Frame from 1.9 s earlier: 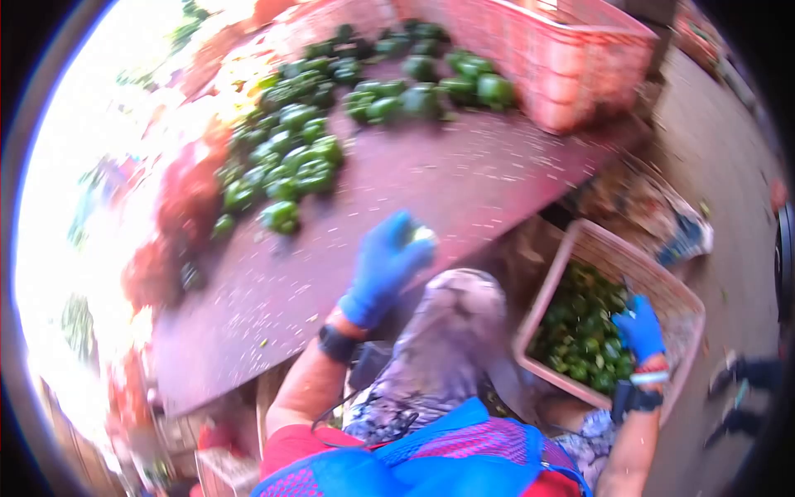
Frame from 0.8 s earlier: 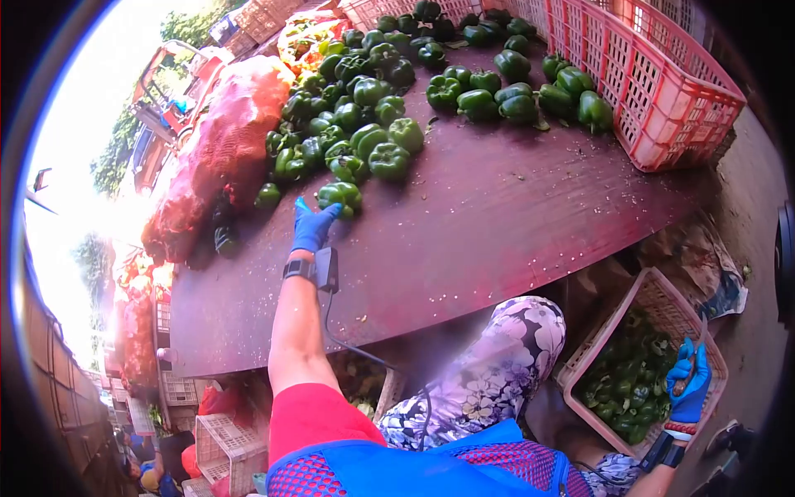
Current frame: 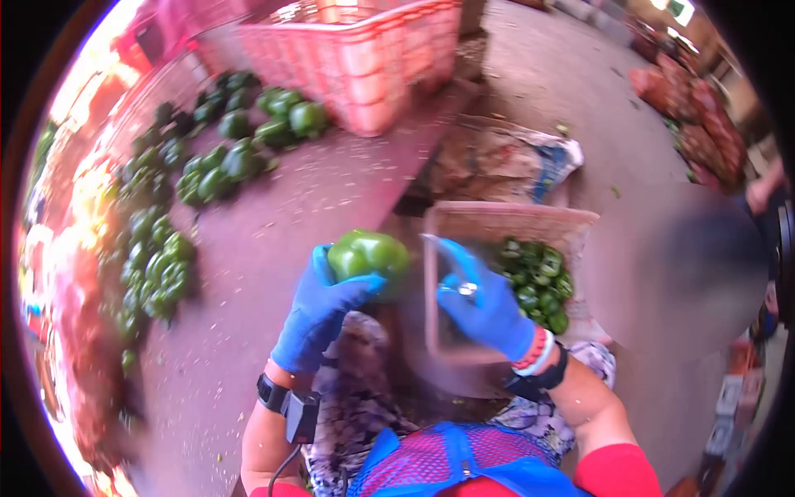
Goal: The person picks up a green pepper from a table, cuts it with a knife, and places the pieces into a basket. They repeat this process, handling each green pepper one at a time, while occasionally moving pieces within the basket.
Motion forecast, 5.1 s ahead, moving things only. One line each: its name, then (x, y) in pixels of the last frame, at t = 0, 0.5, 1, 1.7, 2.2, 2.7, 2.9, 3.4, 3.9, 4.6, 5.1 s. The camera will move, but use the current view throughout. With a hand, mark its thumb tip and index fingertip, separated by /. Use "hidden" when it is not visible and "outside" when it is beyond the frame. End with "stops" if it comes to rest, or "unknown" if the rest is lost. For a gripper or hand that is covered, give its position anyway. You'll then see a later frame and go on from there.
curved knife: (450, 267) (490, 281) (489, 282) (537, 249) (560, 234) (525, 234) (526, 236) (537, 236) (532, 231) (534, 235) (498, 252)
green bell pepper: (369, 260) (464, 249) (456, 240) (486, 278) (501, 261) (486, 247) (489, 243) (477, 258) (504, 246) (499, 262) (481, 258)
left hand: (378, 279)/(361, 251) (474, 268)/(446, 242) (469, 259)/(433, 233) (481, 293)/(477, 251) (467, 256)/(483, 228) (481, 234)/(489, 205) (489, 238)/(484, 192) (488, 255)/(486, 242) (506, 250)/(499, 237) (436, 195)/(445, 218) (464, 221)/(502, 253)
right hand: (441, 293)/(448, 243) (474, 280)/(484, 249) (479, 282)/(487, 247) (521, 297)/(499, 242) (554, 271)/(526, 244) (514, 255)/(495, 256) (510, 255)/(492, 250) (510, 252)/(508, 240) (509, 260)/(512, 245) (504, 259)/(494, 261) (488, 271)/(488, 239)

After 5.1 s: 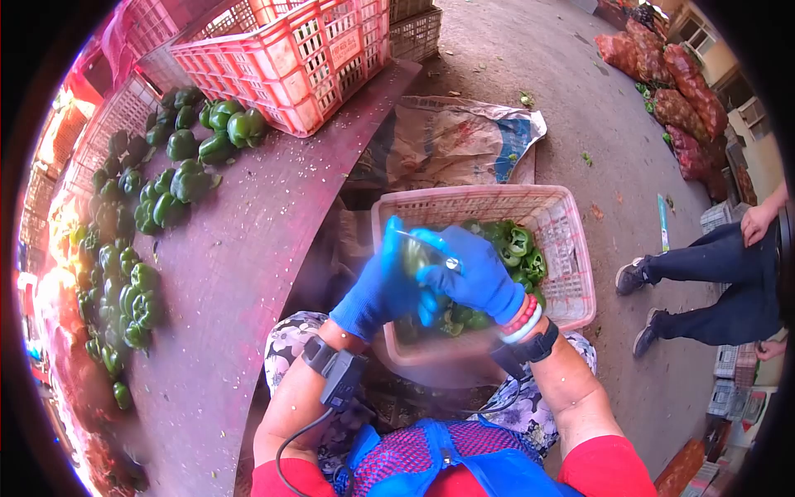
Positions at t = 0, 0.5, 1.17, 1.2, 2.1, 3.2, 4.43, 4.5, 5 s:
curved knife: (432, 250) (416, 246) (451, 242) (443, 244) (365, 264) (485, 222) (485, 239) (483, 241) (510, 200)
green bell pepper: (419, 257) (405, 279) hidden hidden hidden hidden hidden hidden hidden
green bell pepper: (138, 334) (138, 334) (138, 334) (138, 334) (247, 255) (451, 264) (476, 275) (472, 273) (472, 241)
left hand: (392, 219)/(441, 249) (392, 261)/(408, 261) (233, 443)/(233, 448) (237, 455)/(234, 459) (255, 269)/(244, 237) (438, 277)/(441, 243) (466, 276)/(472, 260) (463, 277)/(467, 262) (456, 258)/(461, 242)
right hand: (423, 273)/(420, 236) (399, 277)/(399, 254) (447, 267)/(451, 252) (442, 266)/(440, 253) (361, 291)/(362, 272) (445, 286)/(455, 224) (462, 289)/(477, 243) (458, 291)/(472, 244) (463, 274)/(472, 223)

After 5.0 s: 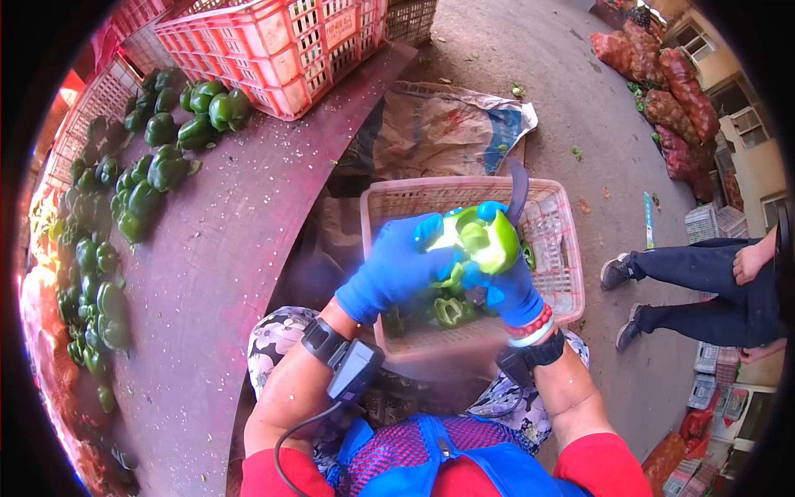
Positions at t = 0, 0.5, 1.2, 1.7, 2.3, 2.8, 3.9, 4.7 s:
curved knife: (517, 199) (509, 205) (507, 203) (489, 231) (538, 213) (474, 212) (369, 250) (459, 239)
green bell pepper: (478, 241) (472, 246) (472, 263) (453, 291) hidden hidden hidden hidden
pepper core: hidden hidden (374, 191) (325, 247) (261, 332) hidden hidden hidden
green bell pepper: (110, 348) (110, 348) (110, 348) (110, 348) (110, 348) (110, 348) (361, 290) (413, 303)
left hand: (458, 258)/(462, 240) (454, 246)/(437, 241) (385, 189)/(386, 171) (461, 300)/(470, 262) (244, 299)/(280, 287) (147, 397)/(156, 410) (361, 335)/(356, 284) (397, 380)/(369, 286)
right hand: (465, 275)/(473, 219) (455, 259)/(480, 207) (468, 284)/(467, 216) (469, 298)/(471, 250) (531, 233)/(530, 233) (474, 230)/(466, 231) (381, 297)/(359, 266) (449, 338)/(431, 264)

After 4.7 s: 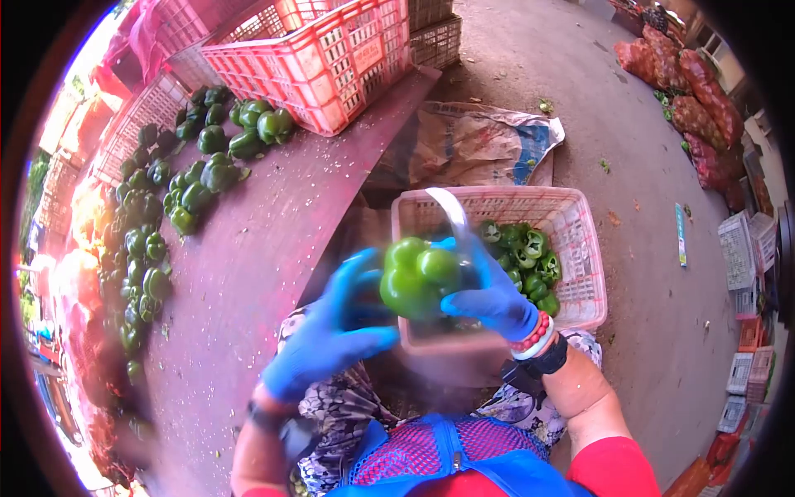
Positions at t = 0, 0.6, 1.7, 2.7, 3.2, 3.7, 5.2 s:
curved knife: (456, 221) (453, 242) hidden (503, 206) (497, 208) (501, 212) (497, 224)
green bell pepper: (420, 278) (439, 239) (451, 227) (445, 232) (431, 210) (454, 256) (471, 265)
left hand: (396, 335)/(382, 259) (451, 261)/(423, 209) (455, 245)/(430, 193) (416, 245)/(445, 207) (447, 227)/(426, 179) (454, 253)/(457, 226) (446, 239)/(451, 215)
right hand: (446, 305)/(435, 244) (463, 264)/(475, 210) (465, 277)/(493, 224) (482, 240)/(465, 243) (481, 225)/(473, 245) (482, 228)/(473, 228) (487, 255)/(476, 232)

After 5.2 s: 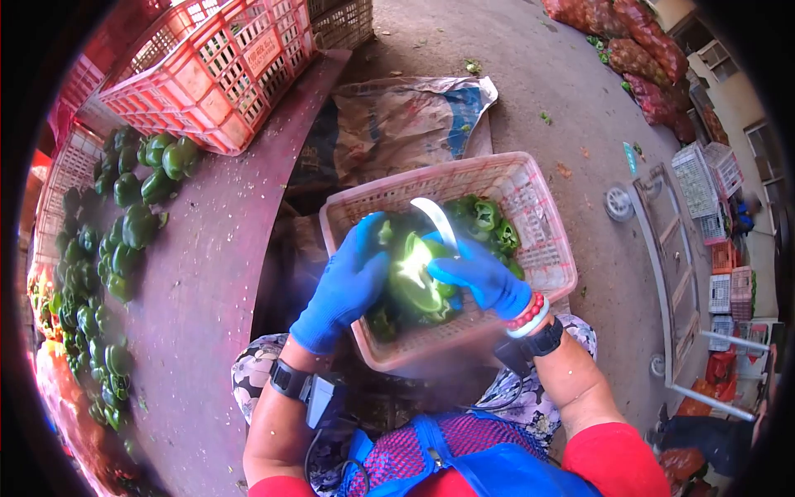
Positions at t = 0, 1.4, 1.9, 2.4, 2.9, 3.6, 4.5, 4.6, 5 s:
curved knife: (440, 224) (434, 222) (400, 221) (399, 214) (400, 216) (396, 246) (361, 248) (360, 242) (319, 264)
green bell pepper: hidden (98, 392) (113, 362) (107, 357) (104, 349) (164, 321) stops
long green bell pepper: hidden hidden hidden hidden hidden (115, 382) (156, 410) (157, 410) (321, 319)
left hand: (384, 253)/(383, 222) (215, 413)/(210, 418) (123, 369)/(117, 382) (114, 347)/(107, 369) (113, 339)/(96, 351) (119, 374)/(107, 382) (141, 422)/(151, 399) (140, 420)/(154, 398) (283, 327)/(298, 315)
right hand: (434, 267)/(416, 236) (430, 240)/(429, 236) (408, 224)/(396, 231) (405, 226)/(394, 232) (407, 227)/(398, 235) (400, 253)/(397, 261) (370, 264)/(368, 275) (369, 261)/(363, 268) (339, 296)/(317, 291)

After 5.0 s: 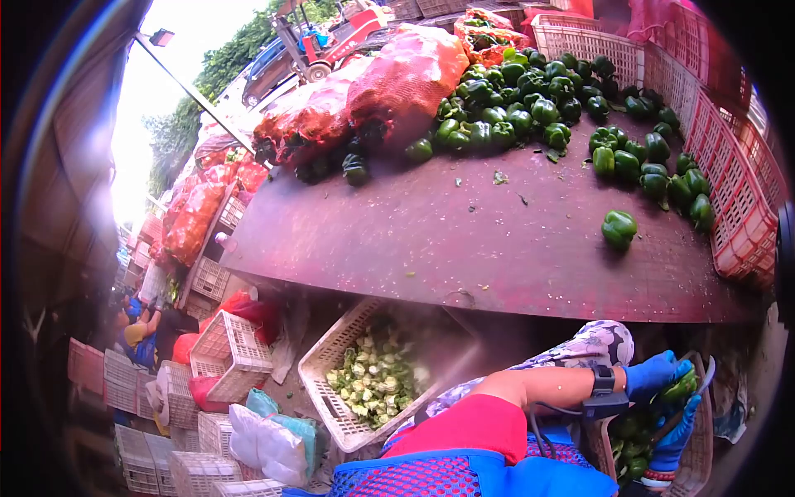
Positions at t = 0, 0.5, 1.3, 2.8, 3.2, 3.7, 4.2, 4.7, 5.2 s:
curved knife: (704, 379) (692, 392) (701, 394) (712, 399) (714, 414) (707, 415) (709, 409) (721, 422) (716, 433)
long green bell pepper: (677, 388) (669, 406) (678, 409) (691, 419) (700, 430) (678, 442) (682, 439) (695, 428) (694, 430)
left hand: (687, 369)/(678, 371) (672, 386)/(670, 378) (676, 386)/(671, 383) (453, 326)/(446, 319) (691, 433)/(712, 417) (694, 430)/(699, 418) (703, 419)/(703, 416) (710, 388)/(709, 389) (707, 381)/(704, 387)
right hand: (691, 396)/(682, 378) (685, 408)/(677, 392) (684, 419)/(687, 395) (705, 425)/(695, 408) (697, 433)/(698, 417) (693, 431)/(692, 415) (694, 427)/(695, 411) (705, 426)/(705, 426) (702, 434)/(704, 435)

